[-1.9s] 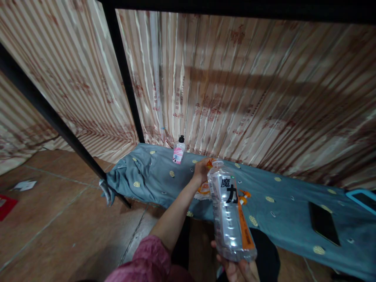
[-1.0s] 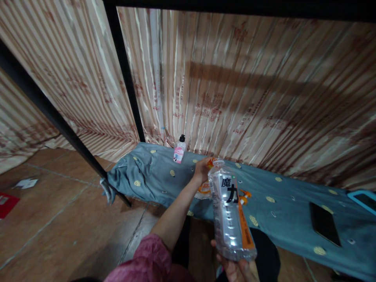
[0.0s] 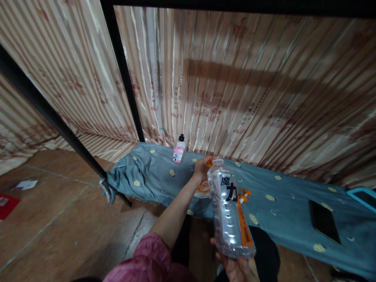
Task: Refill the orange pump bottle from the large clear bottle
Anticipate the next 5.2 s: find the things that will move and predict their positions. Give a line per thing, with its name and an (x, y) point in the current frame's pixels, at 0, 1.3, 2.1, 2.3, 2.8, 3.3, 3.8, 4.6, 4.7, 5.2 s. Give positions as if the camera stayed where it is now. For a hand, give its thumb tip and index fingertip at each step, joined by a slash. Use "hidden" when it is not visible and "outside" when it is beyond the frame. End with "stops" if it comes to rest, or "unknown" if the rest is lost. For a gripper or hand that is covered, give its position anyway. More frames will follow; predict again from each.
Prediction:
right hand: (241, 254)/(237, 230) (240, 254)/(238, 230) (241, 253)/(238, 230) (240, 254)/(237, 231) (240, 255)/(238, 231) (240, 255)/(237, 231) (242, 256)/(237, 232) (246, 259)/(236, 231) (247, 259)/(236, 231) (245, 253)/(238, 229)

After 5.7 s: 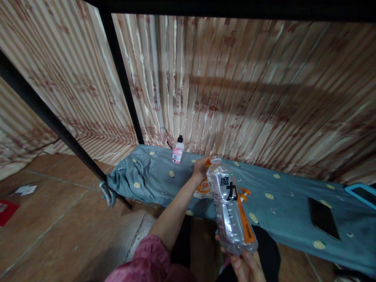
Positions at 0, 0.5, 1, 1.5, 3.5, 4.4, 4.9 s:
right hand: (247, 247)/(240, 228) (251, 242)/(243, 227) (253, 243)/(243, 227) (254, 244)/(244, 228) (263, 236)/(248, 224) (262, 245)/(243, 226) (261, 242)/(239, 226)

